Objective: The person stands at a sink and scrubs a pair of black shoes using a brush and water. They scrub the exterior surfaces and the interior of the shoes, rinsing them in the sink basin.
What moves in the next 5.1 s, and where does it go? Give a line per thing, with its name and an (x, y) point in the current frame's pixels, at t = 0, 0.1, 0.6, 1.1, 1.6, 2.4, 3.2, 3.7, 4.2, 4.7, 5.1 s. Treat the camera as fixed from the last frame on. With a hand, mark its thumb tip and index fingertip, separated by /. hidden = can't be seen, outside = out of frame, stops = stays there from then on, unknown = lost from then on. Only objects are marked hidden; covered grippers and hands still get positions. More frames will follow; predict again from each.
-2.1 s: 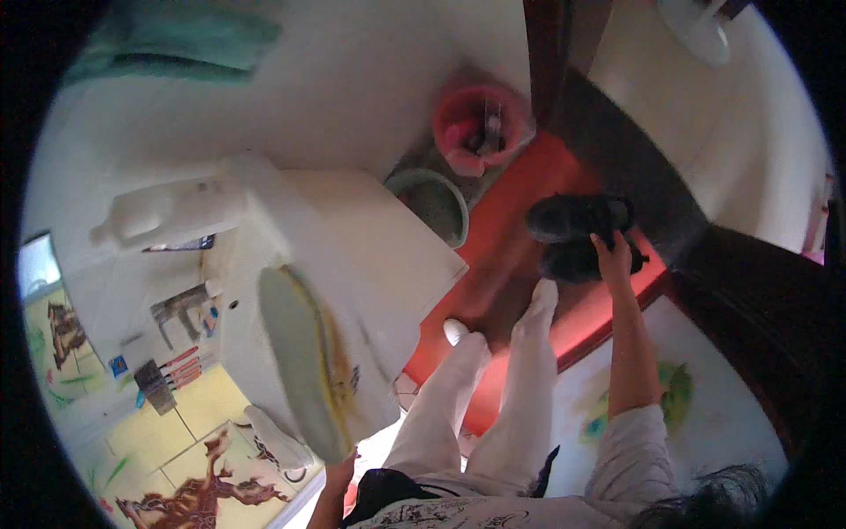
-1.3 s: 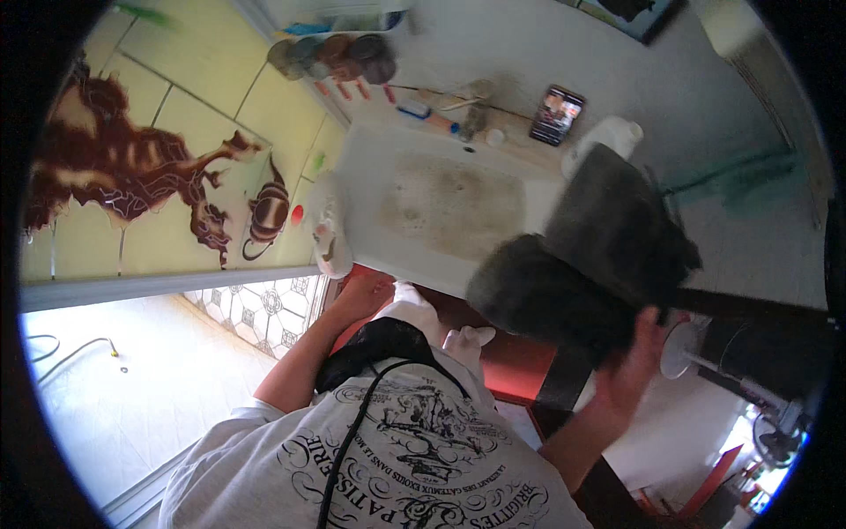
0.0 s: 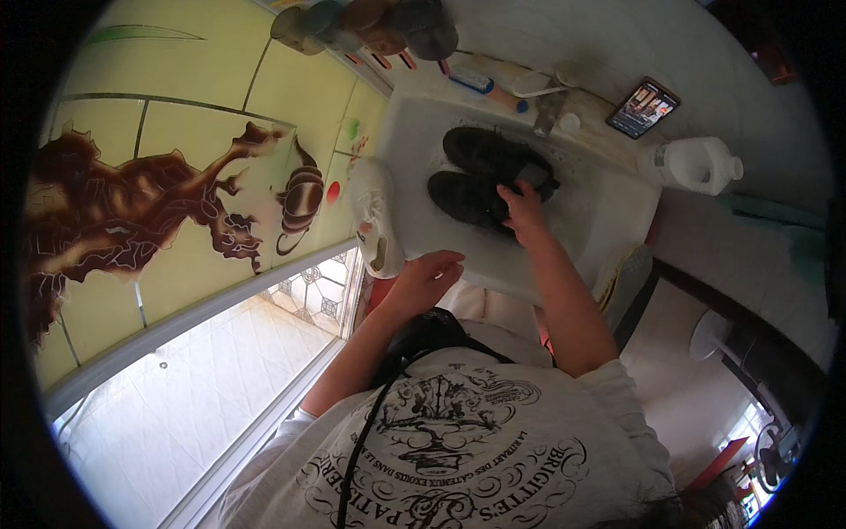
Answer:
black lace-up shoe: (500, 156) (504, 156) (495, 146) (485, 145) (484, 148) (479, 153) (484, 153) (490, 154) (490, 156) (490, 153) (484, 157)
left hand: (460, 270)/(461, 258) (466, 259)/(467, 250) (489, 180)/(488, 173) (499, 169)/(497, 157) (497, 173)/(494, 164) (502, 189)/(501, 181) (507, 168)/(512, 179) (505, 166)/(512, 180) (508, 171)/(514, 186) (509, 177)/(512, 188) (508, 170)/(516, 173)
right hand: (503, 185)/(517, 181) (505, 190)/(519, 181) (520, 154)/(523, 158) (512, 156)/(511, 165) (515, 164)/(512, 168) (501, 162)/(506, 164) (530, 162)/(529, 160) (547, 164)/(544, 164) (549, 167)/(545, 167) (516, 160)/(521, 161) (574, 155)/(566, 158)

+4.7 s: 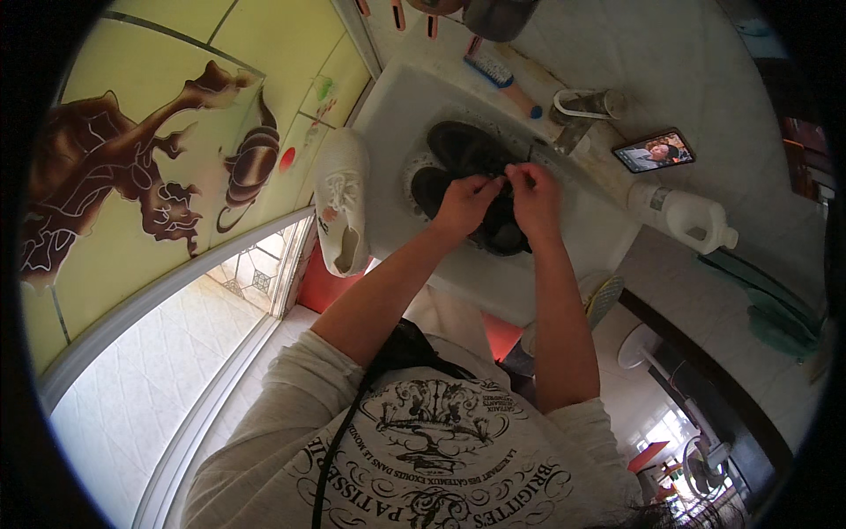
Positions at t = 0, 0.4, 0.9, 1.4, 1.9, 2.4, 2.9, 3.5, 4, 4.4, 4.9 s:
black lace-up shoe: (481, 153) (480, 161) (479, 158) (481, 161) (488, 157) (489, 159) (502, 161) (496, 168) (494, 164) (482, 164) (482, 164)
left hand: (497, 184)/(497, 195) (500, 177)/(505, 181) (488, 186)/(499, 183) (482, 192)/(488, 182) (495, 196)/(502, 186) (488, 199)/(493, 184) (493, 195)/(493, 189) (479, 175)/(478, 175) (475, 169)/(470, 153) (466, 210)/(470, 205) (471, 229)/(465, 218)
right hand: (511, 168)/(513, 169) (598, 191)/(586, 189) (529, 165)/(521, 187) (610, 181)/(601, 186) (530, 218)/(520, 209) (532, 183)/(533, 180) (576, 195)/(570, 184) (585, 197)/(586, 195) (569, 210)/(577, 203) (500, 211)/(507, 197) (489, 229)/(501, 219)

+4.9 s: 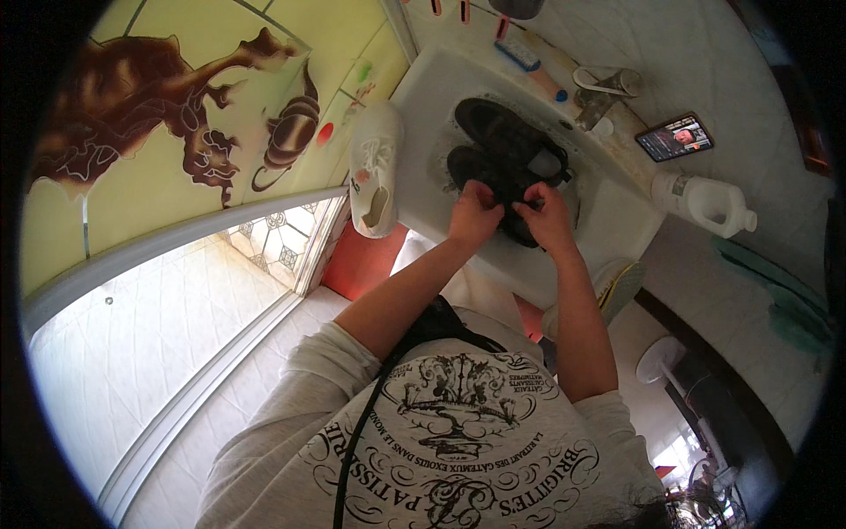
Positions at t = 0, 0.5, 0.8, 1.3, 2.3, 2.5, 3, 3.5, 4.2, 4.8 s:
left hand: (500, 204)/(494, 194) (504, 213)/(502, 206) (506, 222)/(505, 215) (521, 218)/(512, 203) (520, 195)/(521, 199) (519, 196)/(521, 202) (516, 198)/(518, 199) (505, 195)/(507, 197) (500, 187)/(500, 189) (545, 203)/(542, 194)
right hand: (517, 206)/(530, 198) (573, 177)/(577, 177) (539, 194)/(541, 191) (549, 197)/(549, 197) (546, 205)/(546, 204) (531, 212)/(538, 205) (531, 212)/(540, 200) (553, 200)/(548, 201) (535, 232)/(535, 251) (519, 202)/(521, 187)

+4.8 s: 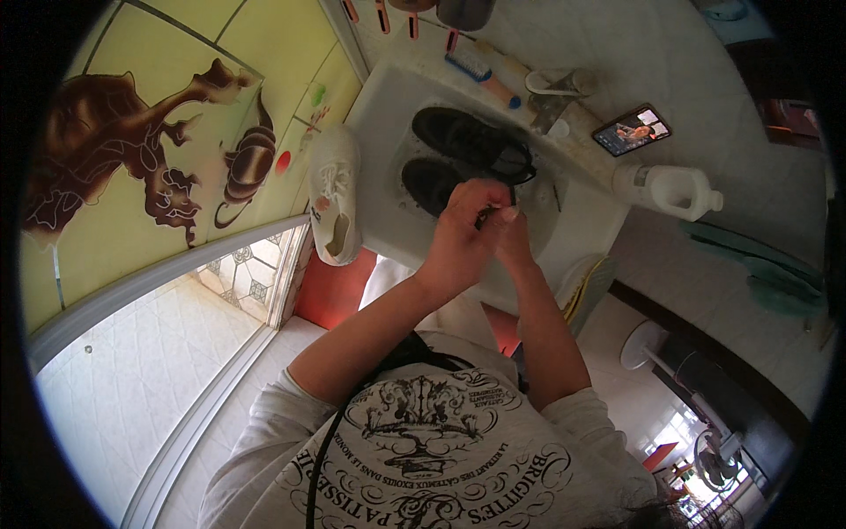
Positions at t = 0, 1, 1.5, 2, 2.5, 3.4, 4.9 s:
black lace-up shoe: (449, 192) (458, 196) (469, 199) (464, 197) (448, 195) (457, 192) (449, 201)
left hand: (506, 213)/(502, 204) (471, 223)/(471, 214) (470, 234)/(460, 234) (461, 222)/(445, 228) (466, 216)/(458, 212) (454, 207)/(446, 200) (468, 207)/(473, 202)
right hand: (481, 213)/(481, 198) (487, 211)/(485, 202) (509, 197)/(506, 197) (519, 197)/(511, 192) (500, 208)/(496, 210) (538, 212)/(556, 206) (490, 213)/(496, 219)

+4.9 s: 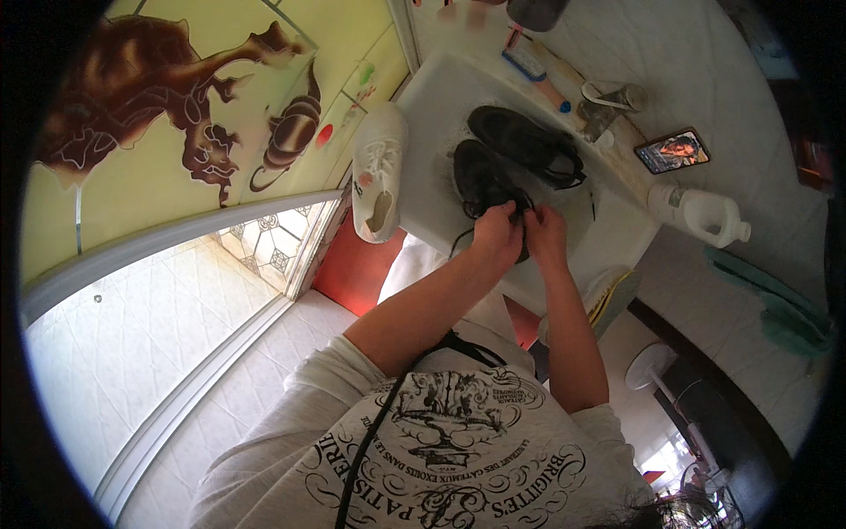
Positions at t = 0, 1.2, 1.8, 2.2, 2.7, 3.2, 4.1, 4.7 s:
black lace-up shoe: (489, 194) (512, 173) (520, 178) (520, 183) (522, 182) (518, 181) (509, 195) (503, 200)
left hand: (508, 203)/(513, 198) (510, 210)/(506, 217) (512, 219)/(502, 224) (512, 230)/(499, 234) (529, 232)/(511, 232) (505, 223)/(509, 218) (509, 235)/(510, 233) (503, 240)/(511, 234)
right hand: (527, 211)/(532, 218) (520, 200)/(525, 192) (523, 205)/(531, 200) (514, 200)/(521, 199) (531, 190)/(530, 194) (523, 192)/(531, 186) (521, 203)/(529, 207) (526, 145)/(518, 153)

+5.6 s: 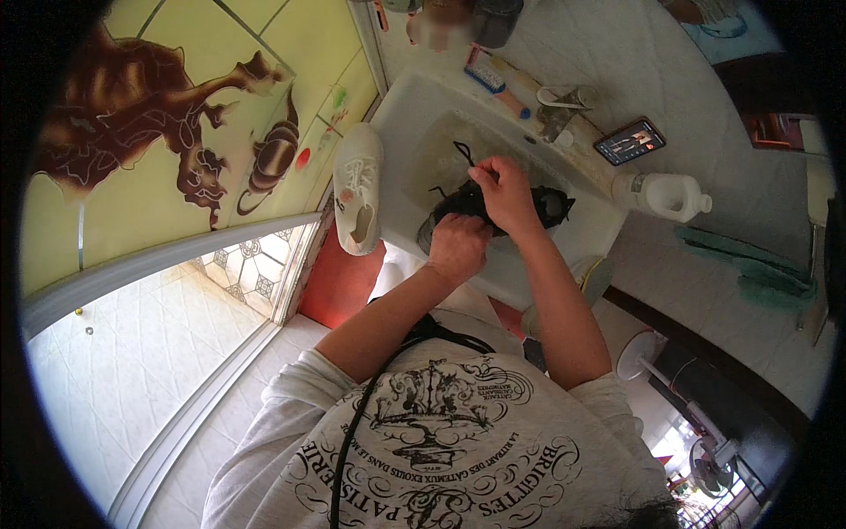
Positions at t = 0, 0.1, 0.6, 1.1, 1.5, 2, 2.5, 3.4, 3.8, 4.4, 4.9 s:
left hand: (481, 241)/(487, 236) (482, 239)/(486, 234) (482, 238)/(486, 233) (488, 252)/(497, 246) (490, 247)/(495, 239) (489, 247)/(493, 239) (490, 244)/(489, 232) (442, 185)/(453, 171) (479, 222)/(470, 231) (475, 216)/(477, 216) (467, 205)/(479, 207)
right hand: (474, 172)/(481, 173) (475, 178)/(480, 182) (482, 214)/(493, 211) (440, 147)/(454, 148) (550, 183)/(557, 186) (542, 200)/(548, 193) (488, 213)/(491, 212) (495, 224)/(507, 231) (494, 216)/(499, 226) (486, 211)/(486, 216) (503, 220)/(496, 223)

